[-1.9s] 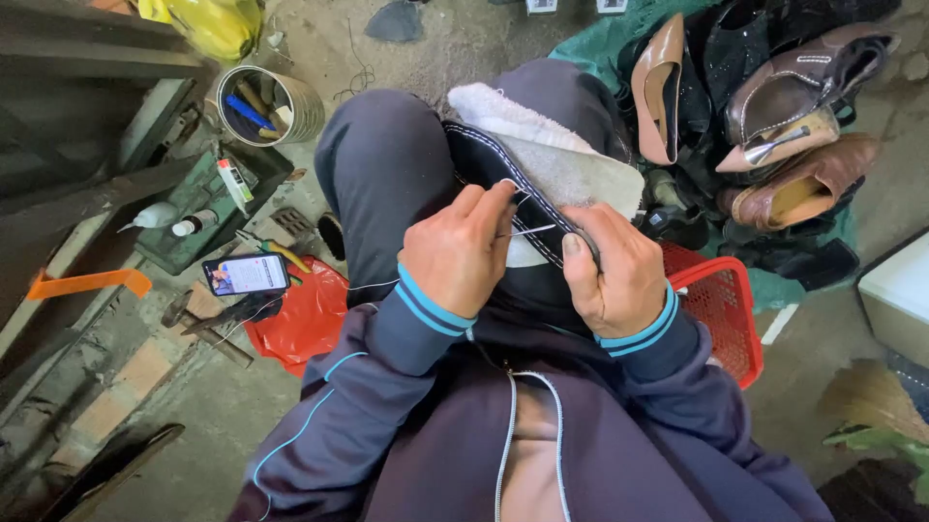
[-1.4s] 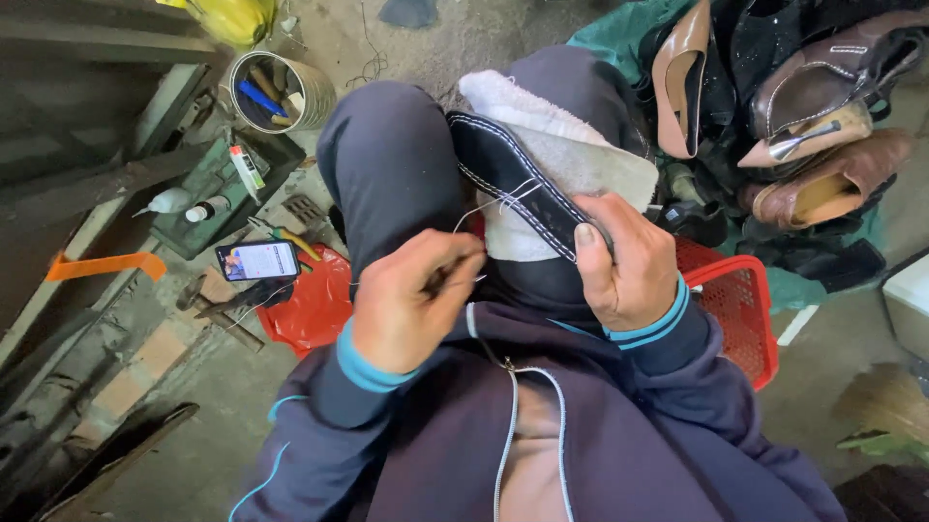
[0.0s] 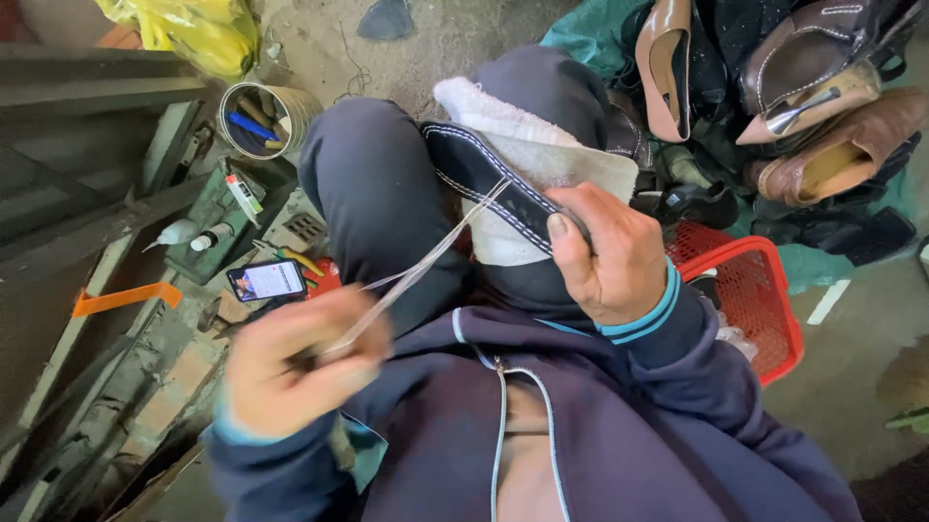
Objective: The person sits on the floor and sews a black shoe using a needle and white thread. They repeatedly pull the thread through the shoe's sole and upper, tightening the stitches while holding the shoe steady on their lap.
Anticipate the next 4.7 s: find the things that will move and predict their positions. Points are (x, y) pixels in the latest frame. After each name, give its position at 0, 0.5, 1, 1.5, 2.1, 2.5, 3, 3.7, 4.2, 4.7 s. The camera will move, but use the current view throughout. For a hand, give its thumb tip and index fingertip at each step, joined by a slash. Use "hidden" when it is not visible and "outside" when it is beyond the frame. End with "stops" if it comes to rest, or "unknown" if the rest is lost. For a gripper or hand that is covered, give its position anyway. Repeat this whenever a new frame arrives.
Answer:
black shoe sole with white stitching: (501, 186) (512, 180) (506, 180) (492, 180) (496, 184) (502, 181) (521, 169) (520, 166) (503, 167) (493, 173)
wooden-handled stitching awl: (316, 355) (110, 462) (471, 261) (529, 284) (497, 280) (516, 274) (514, 262) (518, 191) (508, 191) (495, 190)
white thread: (433, 257) (350, 292) (480, 192) (410, 259) (381, 258) (376, 260) (371, 260) (406, 233) (475, 187) (482, 185)
left hand: (371, 367)/(342, 377) (112, 433)/(107, 440) (490, 232)/(457, 165) (526, 234)/(536, 201) (502, 238)/(512, 205) (505, 235)/(524, 197) (505, 225)/(523, 190) (483, 231)/(514, 197) (465, 237)/(501, 192) (465, 219)/(508, 184)
right hand: (560, 218)/(550, 204) (590, 194)/(575, 185) (582, 209)/(623, 251) (670, 151)/(667, 185) (551, 284)/(573, 184) (562, 261)/(566, 203) (580, 205)/(585, 211) (583, 197)/(576, 193) (554, 208)/(552, 187) (539, 218)/(536, 191)

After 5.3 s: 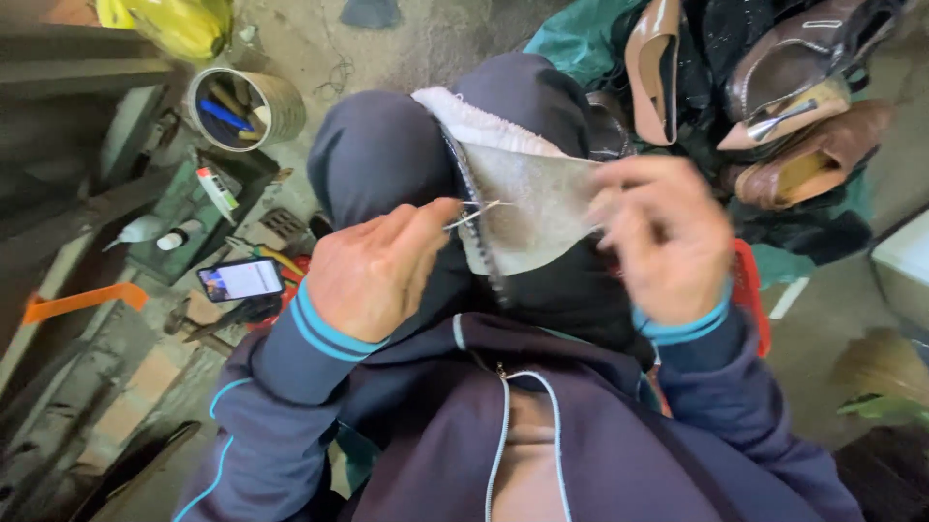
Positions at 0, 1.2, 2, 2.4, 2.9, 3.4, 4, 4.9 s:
black shoe sole with white stitching: (475, 215) (456, 229) (446, 236) (446, 236) (477, 220) (495, 205) (504, 203) (527, 191)
wooden-handled stitching awl: (450, 225) (436, 228) (380, 267) (405, 270) (451, 330) (455, 232) (399, 365) (478, 272)
white thread: (491, 204) (463, 217) (481, 259) (444, 225) (435, 256) (488, 216) (458, 275) (490, 222)
left hand: (438, 238)/(454, 209) (444, 242)/(436, 226) (405, 264)/(373, 295) (423, 251)/(413, 233) (480, 321)/(485, 316) (464, 225)/(470, 225) (433, 363)/(427, 360) (485, 252)/(464, 190)
right hand: (623, 194)/(598, 226) (491, 222)/(465, 216) (527, 342)/(535, 350) (451, 308)/(465, 233) (490, 267)/(483, 225) (534, 252)/(526, 225) (547, 249)/(536, 224) (584, 242)/(573, 222)

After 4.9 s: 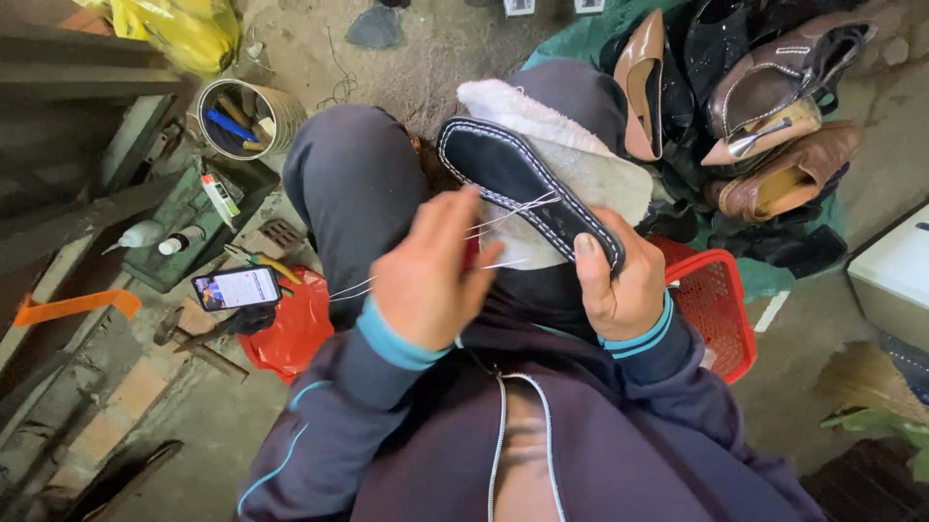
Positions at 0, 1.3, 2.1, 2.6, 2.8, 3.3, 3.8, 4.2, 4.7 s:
black shoe sole with white stitching: (531, 191) (503, 197) (506, 211) (507, 203) (510, 193) (521, 189) (522, 188) (494, 206) (495, 207)
wooden-handled stitching awl: (486, 267) (524, 307) (506, 313) (519, 302) (521, 295) (543, 222) (547, 224) (502, 230) (506, 227)
white thread: (496, 220) (414, 277) (392, 280) (392, 280) (391, 282) (394, 280) (399, 279) (464, 235) (472, 235)
left hand: (493, 248)/(474, 189) (508, 278)/(541, 234) (501, 281)/(529, 243) (519, 276)/(540, 233) (518, 262)/(540, 223) (507, 260)/(541, 227) (505, 264)/(547, 227) (447, 264)/(496, 235) (460, 261)/(515, 228)
right hand: (587, 237)/(575, 221) (656, 194)/(647, 209) (542, 341)/(555, 226) (545, 317)/(549, 266) (574, 254)/(558, 245) (588, 229)/(571, 240) (586, 230)/(573, 243) (527, 246)/(529, 236) (524, 250)/(524, 233)

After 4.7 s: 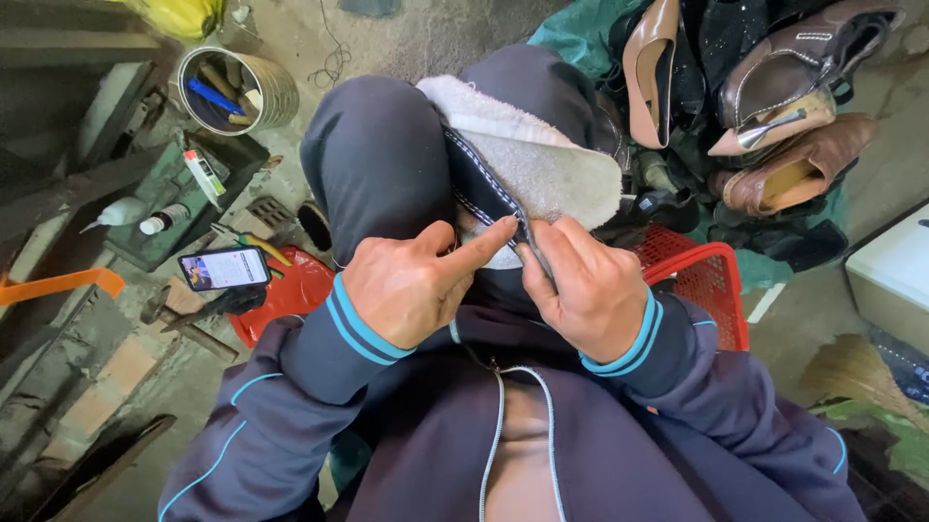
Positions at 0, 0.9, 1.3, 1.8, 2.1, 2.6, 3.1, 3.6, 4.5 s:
black shoe sole with white stitching: (496, 200) (469, 229) (466, 231) (465, 234) (459, 239) (459, 239) (487, 220) (499, 199) (522, 190)
wooden-handled stitching awl: (508, 223) (449, 240) (446, 241) (439, 247) (349, 276) (375, 284) (441, 276) (485, 251) hidden
white thread: (472, 229) (492, 244) (480, 235) (476, 239) (418, 249) (483, 262) (467, 247) (488, 212) (406, 237)
left hand: (458, 257)/(517, 224) (443, 245)/(447, 243) (444, 246)/(444, 246) (455, 260)/(441, 246) (420, 282)/(342, 294) (408, 273)/(404, 298) (455, 283)/(450, 292) (487, 224)/(484, 223) (15, 343)/(35, 351)
right hand: (526, 247)/(527, 228) (517, 259)/(519, 258) (515, 239)/(500, 241) (499, 251)/(480, 230) (500, 265)/(501, 213) (548, 368)/(544, 361) (504, 272)/(496, 220) (553, 254)/(537, 225) (599, 230)/(581, 218)

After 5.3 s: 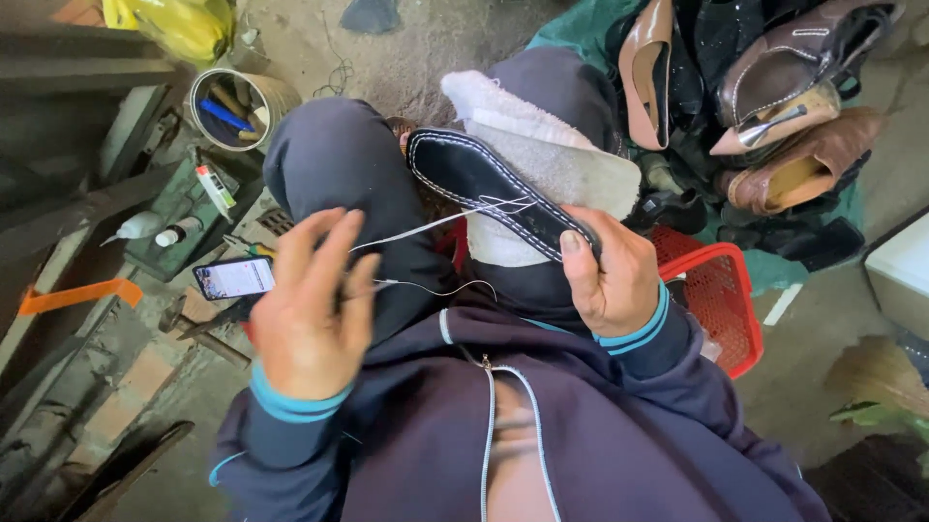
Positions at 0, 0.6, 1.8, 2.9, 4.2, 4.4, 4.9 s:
black shoe sole with white stitching: (501, 193) (494, 197) (495, 194) (501, 180) (476, 211) (456, 213) (453, 211)
wooden-handled stitching awl: (363, 287) (508, 306) (512, 295) (518, 204) (463, 224) (421, 245) (362, 283)
white thread: (421, 229) (403, 250) (384, 255) (384, 243) (487, 224) (470, 221) (422, 277)
left hand: (370, 259)/(366, 218) (504, 269)/(513, 236) (501, 270)/(521, 225) (484, 246)/(521, 209) (423, 259)/(460, 216) (414, 260)/(426, 228) outside
right hand: (574, 233)/(554, 217) (536, 249)/(536, 222) (560, 270)/(573, 266) (576, 217)/(568, 219) (515, 274)/(519, 239) (590, 229)/(590, 237) outside

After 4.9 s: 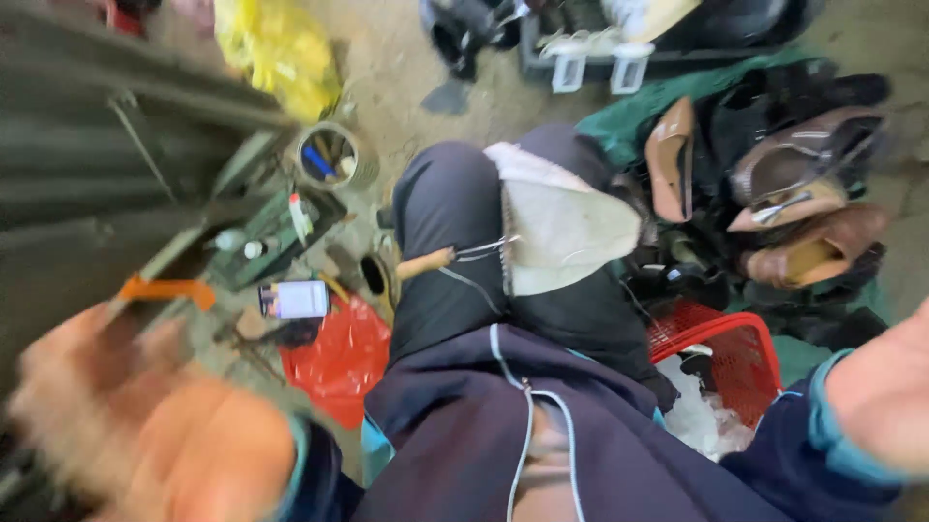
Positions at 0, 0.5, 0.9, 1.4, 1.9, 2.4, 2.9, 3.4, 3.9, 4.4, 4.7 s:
black shoe sole with white stitching: (505, 239) (505, 239) (505, 239) (505, 239) (505, 239) (503, 229) (498, 224) (498, 224) (526, 219) stops
wooden-handled stitching awl: (433, 261) (433, 261) (433, 261) (487, 235) (493, 228) (490, 237) (402, 262) (439, 256) (503, 240) (503, 310) (514, 258)
white thread: (472, 283) (472, 283) (472, 283) (522, 232) (525, 252) (508, 242) (469, 246) (466, 221) (522, 232) (492, 254) (525, 230)
left hand: (141, 442)/(83, 393) (228, 441)/(360, 167) (225, 299)/(321, 155) (490, 242)/(487, 234) (496, 230)/(496, 231) (494, 243)/(490, 231) (446, 274)/(394, 280) (455, 240)/(463, 224) (516, 245)/(513, 231) (533, 294)/(515, 317) (519, 240)/(512, 232)
right hand: outside (918, 299)/(683, 151) (584, 251)/(581, 204) (543, 226)/(545, 222) (554, 285)/(548, 283) (525, 245)/(509, 226) (540, 265)/(531, 269) (481, 270)/(503, 212) (559, 252)/(549, 226) (551, 255)/(546, 236) (571, 257)/(570, 261)

